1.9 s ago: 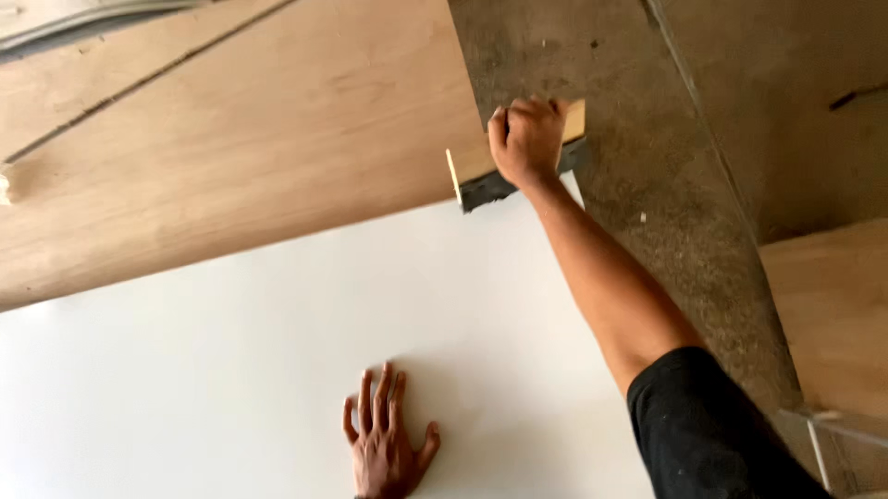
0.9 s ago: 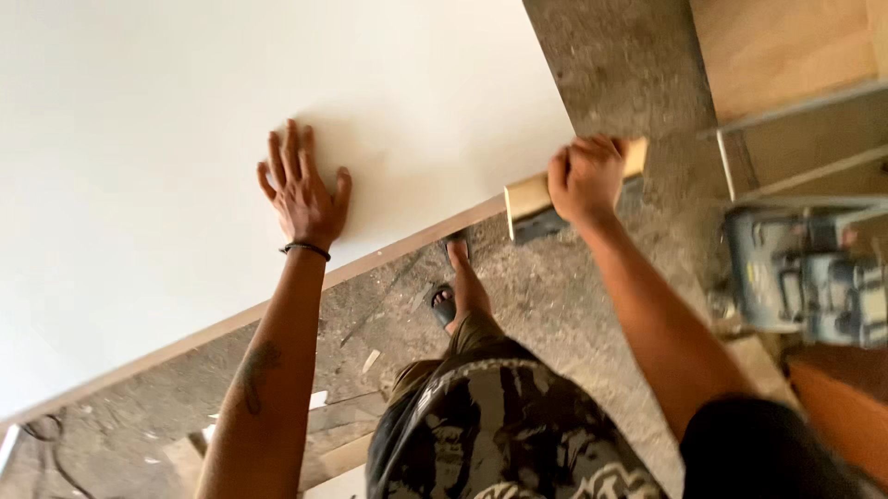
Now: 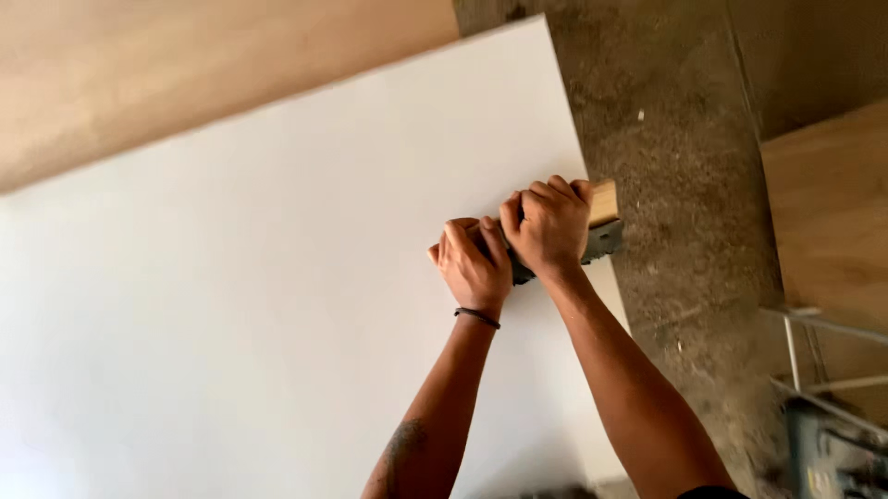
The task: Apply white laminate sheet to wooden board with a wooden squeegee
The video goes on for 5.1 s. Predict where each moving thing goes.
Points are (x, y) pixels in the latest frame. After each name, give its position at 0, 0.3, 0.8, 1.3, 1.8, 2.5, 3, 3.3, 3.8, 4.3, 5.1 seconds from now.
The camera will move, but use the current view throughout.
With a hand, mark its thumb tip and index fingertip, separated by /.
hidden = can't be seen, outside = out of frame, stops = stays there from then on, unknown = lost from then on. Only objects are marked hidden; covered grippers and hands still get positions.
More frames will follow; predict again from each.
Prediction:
wooden squeegee with black rubber blade: (534, 233) (531, 66) outside (528, 72) (576, 338) outside (561, 444) (573, 414) (553, 414) (555, 408) (470, 427)
left hand: (485, 217)/(475, 228) (471, 37)/(459, 58) outside outside/(543, 11) (646, 313)/(643, 301) outside (500, 457)/(502, 446) (561, 483)/(548, 464) (565, 484)/(561, 479) (545, 456)/(558, 449) (457, 476)/(479, 475)
right hand: (518, 192)/(523, 217) (508, 10)/(513, 46) outside (491, 107)/(519, 124) (534, 359)/(553, 373) outside (589, 400)/(616, 395) (554, 330)/(572, 342) (513, 343)/(535, 342) (514, 346)/(536, 348) (427, 384)/(447, 378)

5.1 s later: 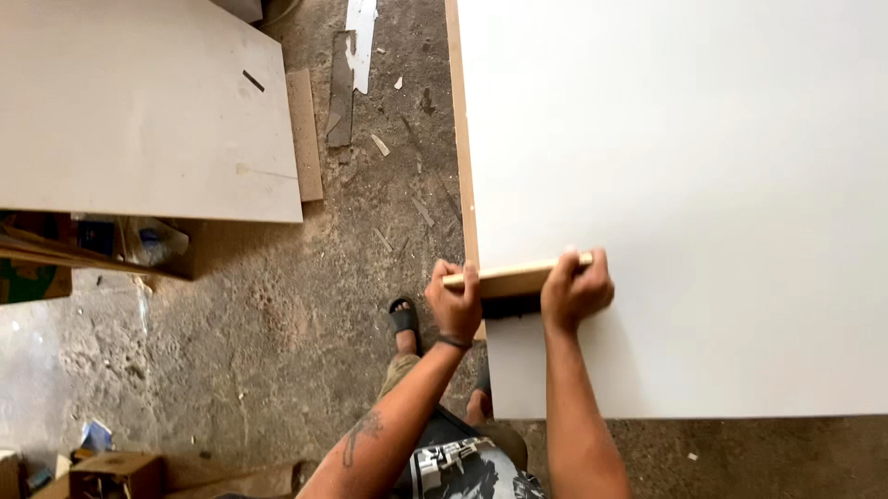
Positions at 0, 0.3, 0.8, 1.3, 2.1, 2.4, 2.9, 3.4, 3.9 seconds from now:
wooden squeegee with black rubber blade: (518, 286) (497, 192) (462, 31) outside outside outside outside outside outside
left hand: (467, 264)/(460, 283) (448, 173)/(442, 197) (416, 12)/(411, 46) outside outside outside outside outside outside
right hand: (576, 253)/(576, 273) (552, 150)/(555, 171) outside/(516, 5) outside outside outside outside outside outside

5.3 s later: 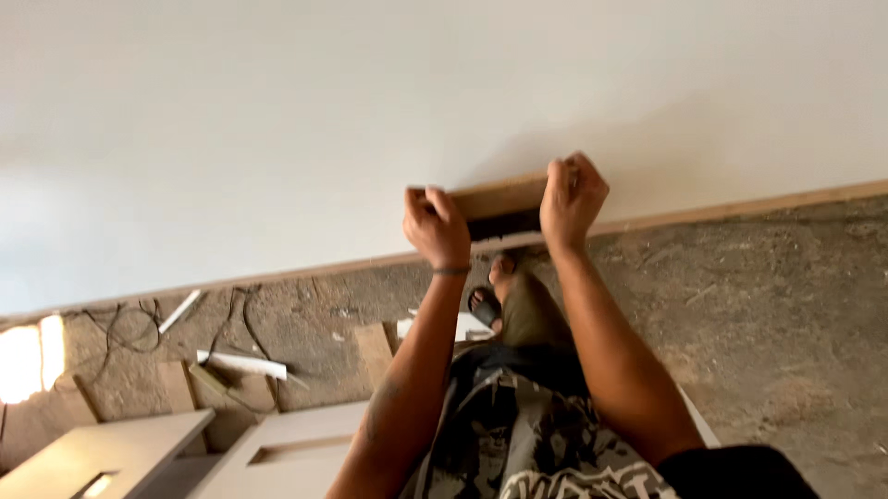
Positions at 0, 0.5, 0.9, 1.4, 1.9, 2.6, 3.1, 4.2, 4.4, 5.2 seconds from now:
wooden squeegee with black rubber blade: (504, 205) (492, 150) (559, 77) outside outside outside (477, 157) (436, 174) (421, 123) outside
left hand: (423, 186)/(434, 199) (421, 136)/(426, 149) (476, 24)/(472, 47) outside outside outside unknown
right hand: (558, 165)/(554, 188) (546, 108)/(549, 131) (650, 41)/(644, 78) outside outside outside (545, 126)/(551, 145) (484, 120)/(486, 144) (471, 65)/(471, 93) outside

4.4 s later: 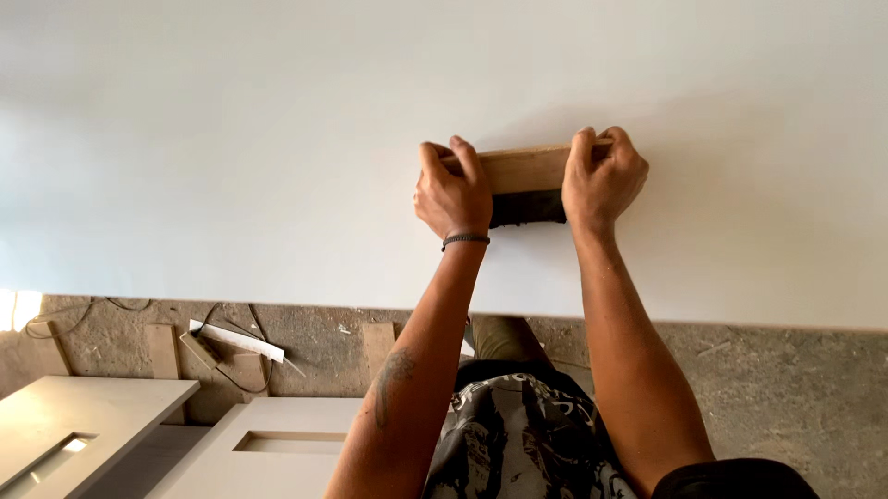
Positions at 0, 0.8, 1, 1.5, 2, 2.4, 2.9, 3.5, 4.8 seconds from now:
wooden squeegee with black rubber blade: (527, 182) outside outside (489, 70) (481, 77) (490, 29) (467, 269) (452, 213) outside
left hand: (454, 137)/(452, 157) outside outside (410, 19)/(406, 32) (405, 24)/(409, 57) outside/(405, 13) (394, 240)/(396, 252) (383, 175)/(377, 184) outside
right hand: (594, 131)/(586, 158) outside outside (571, 32)/(565, 61) (558, 30)/(552, 63) outside/(579, 23) (539, 229)/(530, 254) (515, 175)/(513, 199) outside

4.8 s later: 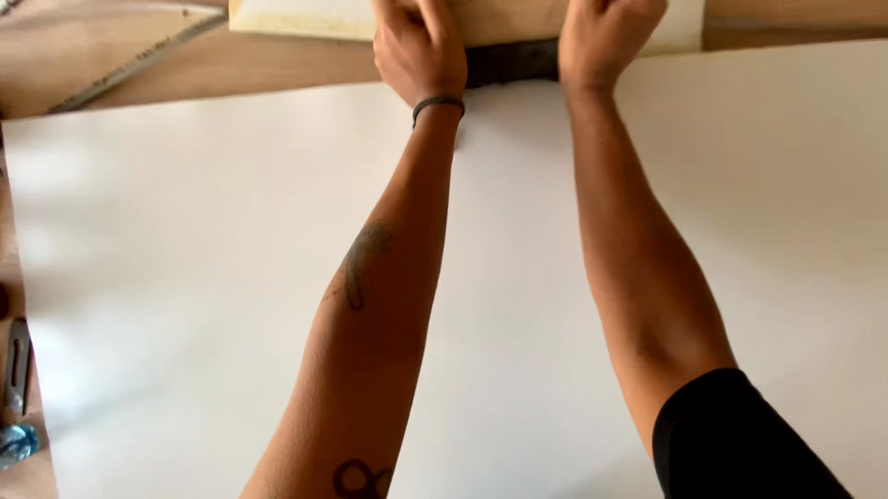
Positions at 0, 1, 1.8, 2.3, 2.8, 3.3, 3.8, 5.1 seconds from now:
wooden squeegee with black rubber blade: (512, 35) (463, 227) (460, 408) (430, 331) (394, 148) (391, 13) outside (343, 391)
left hand: outside/(414, 7) (378, 209)/(387, 226) (401, 401)/(407, 399) (371, 308)/(357, 312) (305, 121)/(308, 133) outside/(305, 5) outside (262, 380)/(275, 375)
right hand: outside/(602, 13) (535, 190)/(539, 216) (519, 376)/(516, 393) (487, 294)/(484, 304) (460, 95)/(459, 120) outside outside (413, 364)/(414, 382)

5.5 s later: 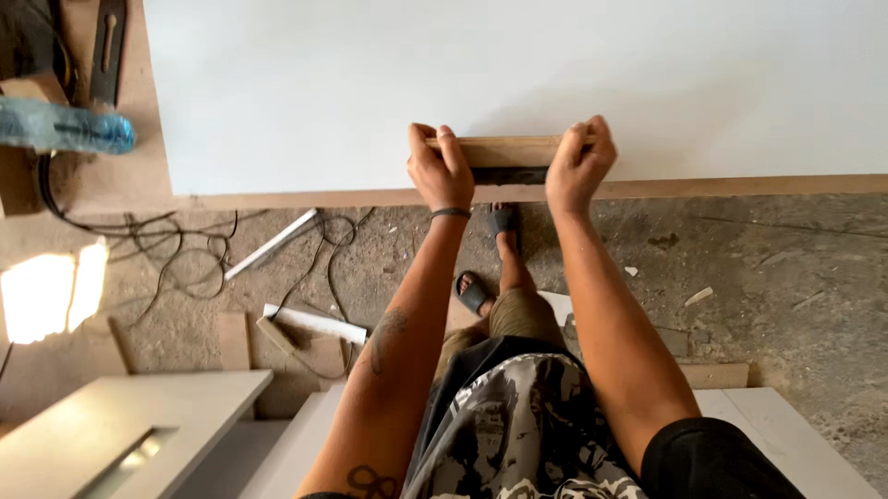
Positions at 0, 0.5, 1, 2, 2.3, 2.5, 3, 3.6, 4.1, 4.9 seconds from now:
wooden squeegee with black rubber blade: (509, 157) (501, 148) outside outside outside outside outside (418, 167) (393, 142) outside
left hand: (439, 129)/(440, 139) (439, 104)/(431, 118) outside outside outside outside outside (348, 137)/(354, 148) (328, 103)/(327, 112) outside
right hand: (580, 123)/(571, 151) (560, 104)/(556, 125) outside outside outside outside outside (485, 139)/(479, 159) (456, 98)/(456, 119) outside

